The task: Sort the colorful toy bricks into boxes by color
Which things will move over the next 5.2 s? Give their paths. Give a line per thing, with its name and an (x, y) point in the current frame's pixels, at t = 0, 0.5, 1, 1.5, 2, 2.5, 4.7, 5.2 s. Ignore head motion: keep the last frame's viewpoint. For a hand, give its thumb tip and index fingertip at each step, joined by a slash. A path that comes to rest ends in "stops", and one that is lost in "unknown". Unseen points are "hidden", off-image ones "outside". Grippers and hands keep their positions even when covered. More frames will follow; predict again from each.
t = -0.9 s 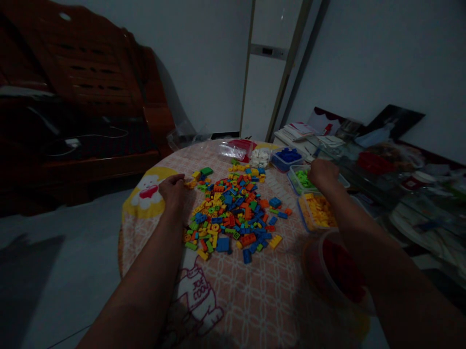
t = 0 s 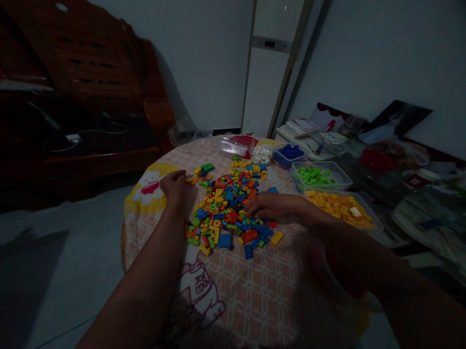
right hand: (258, 217)/(248, 222) (271, 201)/(267, 203) (259, 210)/(258, 215) (251, 221)/(248, 220) (279, 187)/(279, 187) (315, 163)/(311, 162) (310, 168)/(307, 172) (269, 220)/(271, 226)

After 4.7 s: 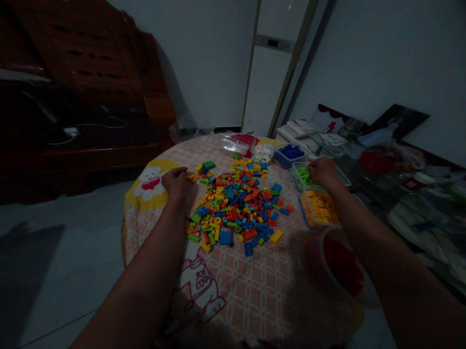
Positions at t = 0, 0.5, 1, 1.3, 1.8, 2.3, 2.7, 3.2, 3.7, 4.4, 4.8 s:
right hand: (310, 168)/(307, 172) (269, 218)/(271, 224) (263, 224)/(259, 228) (247, 223)/(245, 229) (239, 231)/(238, 234) (285, 185)/(283, 187) (314, 170)/(313, 169) (271, 210)/(269, 210) (271, 209)/(273, 210) stops

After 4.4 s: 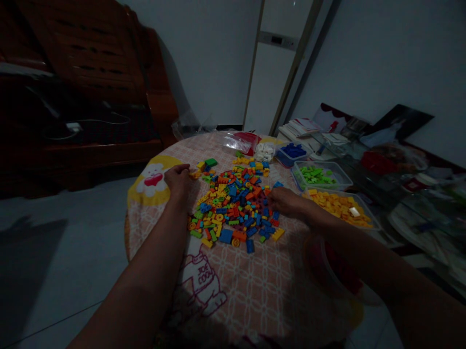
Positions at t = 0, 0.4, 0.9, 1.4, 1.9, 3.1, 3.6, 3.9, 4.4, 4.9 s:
small light green brick: (262, 238) (262, 238) (258, 235) (284, 192) (315, 165) hidden hidden hidden hidden hidden
right hand: (274, 207)/(273, 209) (275, 205)/(273, 208) (264, 238)/(261, 240) (286, 196)/(283, 197) (315, 165)/(311, 162) (262, 196)/(253, 192) (264, 189)/(262, 188) (262, 192)/(258, 186) (274, 189)/(269, 186) unknown

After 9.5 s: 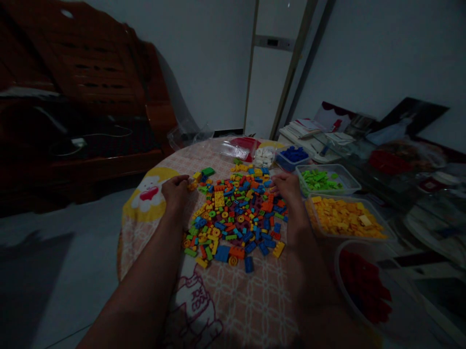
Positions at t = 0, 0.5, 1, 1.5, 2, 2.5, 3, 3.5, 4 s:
right hand: (273, 179)/(271, 180) (265, 197)/(266, 197) (265, 195)/(265, 191) (266, 181)/(270, 182) (277, 170)/(279, 172) (294, 172)/(294, 168) (286, 196)/(284, 194) (275, 208)/(275, 209) (277, 182)/(278, 180)

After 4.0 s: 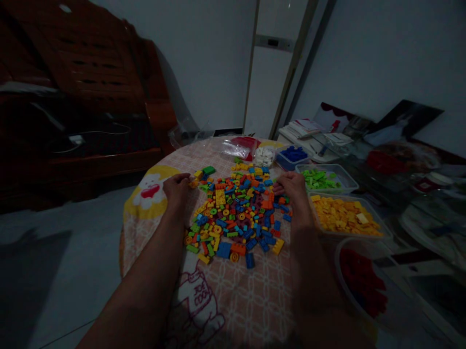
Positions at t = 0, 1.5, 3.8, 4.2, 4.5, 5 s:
right hand: (277, 180)/(278, 179) (261, 198)/(252, 193) (256, 182)/(251, 172) (256, 193)/(246, 186) (261, 189)/(256, 186) (258, 191)/(255, 193)

